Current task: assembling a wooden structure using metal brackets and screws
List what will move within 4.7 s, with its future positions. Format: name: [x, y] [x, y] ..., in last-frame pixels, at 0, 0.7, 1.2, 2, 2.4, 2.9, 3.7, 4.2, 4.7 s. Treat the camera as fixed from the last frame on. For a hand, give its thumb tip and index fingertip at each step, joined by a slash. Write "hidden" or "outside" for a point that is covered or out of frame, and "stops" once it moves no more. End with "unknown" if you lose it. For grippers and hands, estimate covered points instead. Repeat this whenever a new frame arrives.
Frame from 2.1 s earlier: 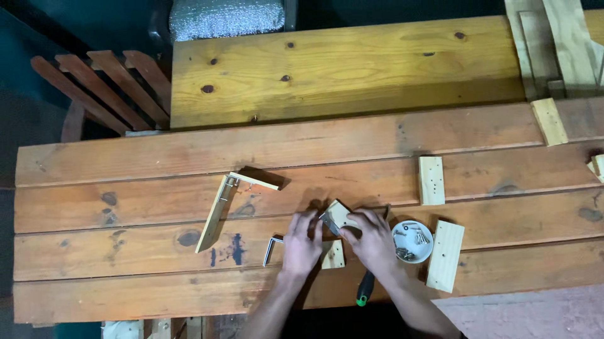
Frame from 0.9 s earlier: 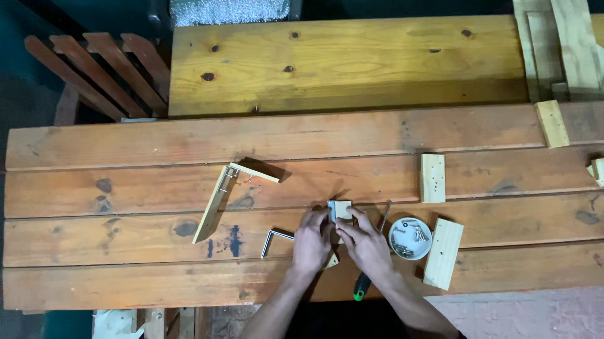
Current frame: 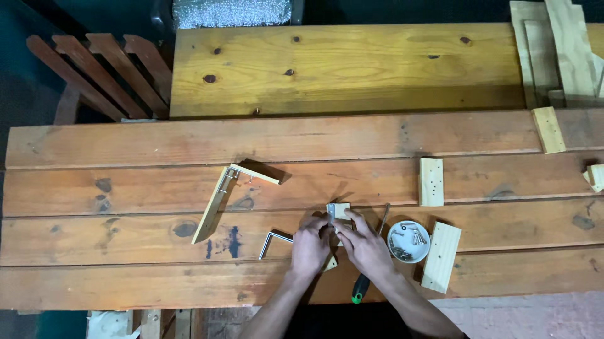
rectangular wooden block: [341, 218] [341, 218] [341, 219] [341, 220] [341, 219] [350, 224] [355, 236] stops
metal corner bracket: [331, 214] [331, 213] [330, 215] [331, 214] [331, 213] [340, 220] [347, 226] stops
left hand: [331, 228]/[332, 221] [334, 228]/[335, 228] [336, 237]/[335, 229] [334, 234]/[332, 222] [336, 236]/[330, 221] [342, 245]/[340, 231] [349, 242]/[349, 233] stops
right hand: [341, 235]/[333, 225] [342, 233]/[334, 222] [340, 236]/[335, 220] [341, 236]/[336, 223] [343, 236]/[335, 223] [347, 242]/[343, 231] [403, 246]/[402, 238] [403, 238]/[404, 233] [355, 243]/[355, 241]

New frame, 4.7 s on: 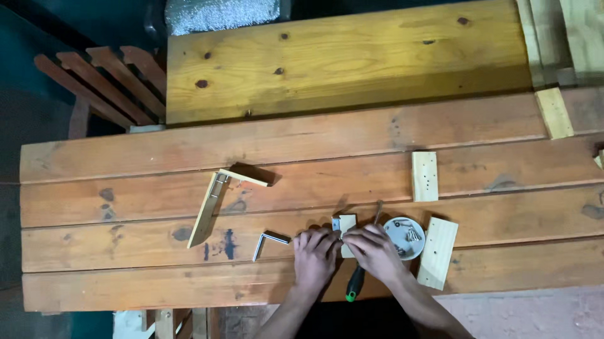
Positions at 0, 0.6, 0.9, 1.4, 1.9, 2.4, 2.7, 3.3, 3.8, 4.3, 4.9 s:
black and green screwdriver: [359, 273] [359, 273] [359, 273] [355, 269] [388, 262] [382, 259] [370, 271] [379, 257] [374, 261] [365, 251] [368, 257]
left hand: [341, 241]/[339, 233] [336, 240]/[337, 234] [337, 241]/[338, 237] [340, 244]/[337, 245] stops
right hand: [346, 243]/[345, 241] [345, 246]/[338, 244] [354, 247]/[338, 243] [369, 253]/[363, 254] [367, 260]/[368, 257] [364, 259]/[360, 253] [353, 266]/[352, 265] [357, 255]/[364, 254] [349, 255]/[359, 258] [347, 249]/[343, 248] [347, 252]/[349, 251]

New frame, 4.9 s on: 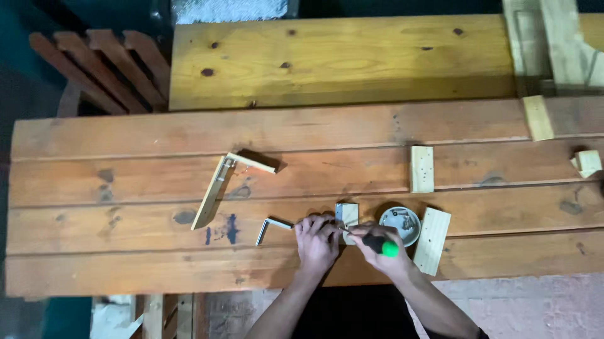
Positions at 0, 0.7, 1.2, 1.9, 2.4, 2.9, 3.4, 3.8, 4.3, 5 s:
black and green screwdriver: [371, 241] [376, 242] [375, 246] [377, 248] [378, 250] [367, 256] [382, 266] [365, 256] [393, 258] [393, 258]
left hand: [340, 230]/[338, 233] [338, 230]/[338, 227] [339, 232]/[337, 232] [339, 230]/[338, 229] [338, 232]/[338, 231] [340, 228]/[340, 227] [348, 230]/[344, 220] [356, 233]/[348, 222] [346, 229]/[347, 220] [337, 222]/[343, 216]
right hand: [351, 236]/[353, 234] [355, 238]/[351, 234] [352, 238]/[349, 236] [350, 239]/[347, 235] [353, 239]/[348, 236] [348, 239]/[341, 238] [386, 235]/[368, 225] [372, 232]/[362, 217] [398, 231]/[398, 224] [397, 225]/[395, 224]

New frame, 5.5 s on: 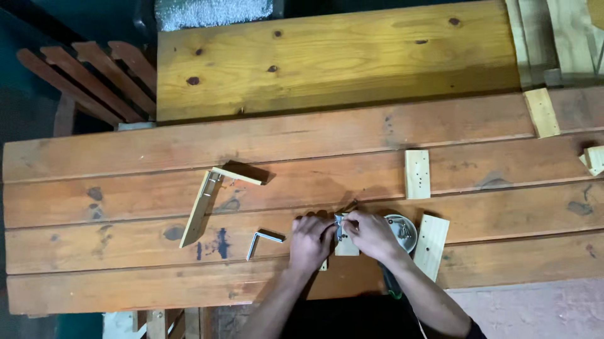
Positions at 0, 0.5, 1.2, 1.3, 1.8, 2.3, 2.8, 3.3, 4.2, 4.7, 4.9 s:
black and green screwdriver: [386, 271] [386, 271] [386, 271] [383, 266] [370, 270] [391, 236] [388, 229] [374, 236] [364, 234] [362, 232] [359, 229]
right hand: [343, 223]/[344, 222] [340, 219]/[343, 221] [385, 246]/[369, 241] [382, 245]/[372, 244] [371, 247]/[371, 248] [369, 234]/[361, 220] [367, 229]/[365, 234] [359, 237]/[350, 229] [347, 230]/[351, 230] [347, 229]/[344, 229] [345, 230]/[349, 230]

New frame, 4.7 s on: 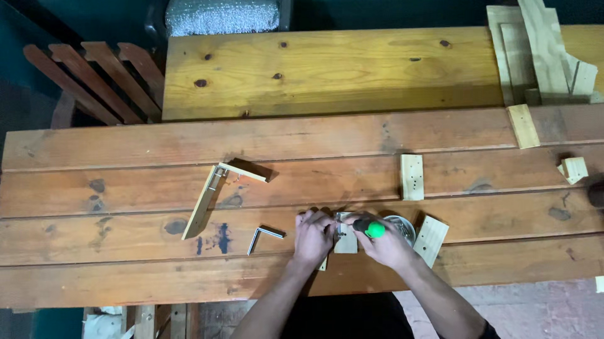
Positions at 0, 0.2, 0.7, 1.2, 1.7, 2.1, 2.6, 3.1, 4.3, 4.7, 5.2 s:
rectangular wooden block: [346, 234] [346, 234] [346, 234] [346, 234] [346, 234] [346, 234] [346, 236] [343, 237] [337, 250] stops
small square wooden block: [323, 265] [323, 265] [323, 265] [323, 265] [323, 265] [323, 265] [323, 265] hidden [304, 214] [330, 215] [336, 203]
metal corner bracket: [338, 227] [338, 227] [339, 226] [339, 228] [338, 227] [338, 226] [339, 226] [336, 229] [330, 242] stops
black and green screwdriver: [362, 225] [360, 222] [367, 216] [358, 217] [361, 226] [401, 250] [389, 257] [368, 267] stops
left hand: [337, 224]/[335, 226] [337, 225]/[335, 226] [338, 222]/[335, 224] [337, 225]/[335, 226] [337, 225]/[335, 226] [337, 224]/[336, 224] [340, 225]/[340, 222] [330, 226]/[331, 218] [302, 225]/[302, 212] [325, 197]/[328, 212] [329, 200]/[321, 183]
right hand: [348, 223]/[345, 223] [346, 224]/[350, 224] [349, 220]/[350, 216] [348, 222]/[352, 224] [345, 225]/[351, 227] [378, 237]/[367, 229] [373, 227]/[366, 228] [374, 230]/[357, 222] [340, 251]/[342, 227] [342, 219]/[340, 199] [344, 218]/[341, 213]

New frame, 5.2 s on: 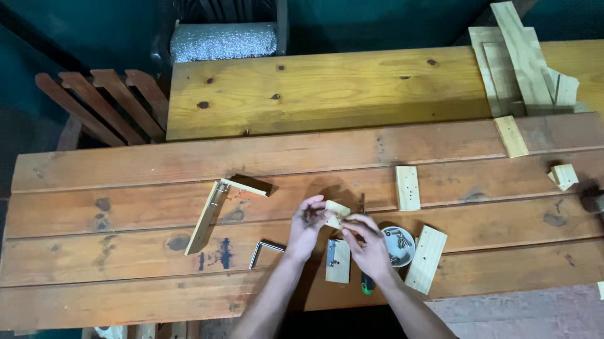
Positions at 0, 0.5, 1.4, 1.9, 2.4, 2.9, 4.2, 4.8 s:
rectangular wooden block: [339, 261] [339, 261] [325, 231] [319, 235] [325, 234] [330, 233] stops
small square wooden block: [336, 215] [348, 218] [349, 243] [339, 245] [338, 249] [330, 257] [328, 246] [328, 246]
metal corner bracket: [331, 253] [331, 253] [333, 224] [329, 230] [337, 243] [337, 252] [337, 246] [337, 245]
left hand: [329, 212]/[321, 196] [321, 223]/[320, 213] [311, 251]/[324, 220] [307, 235]/[322, 223] [315, 234]/[324, 230] [329, 237]/[331, 236] [332, 262]/[335, 252] [340, 258]/[338, 250]
right hand: [344, 230]/[341, 224] [353, 227]/[356, 211] [340, 256]/[362, 235] [342, 248]/[353, 250] [348, 253]/[350, 242] [345, 241]/[342, 224] [340, 235]/[335, 226] [340, 236]/[337, 231]

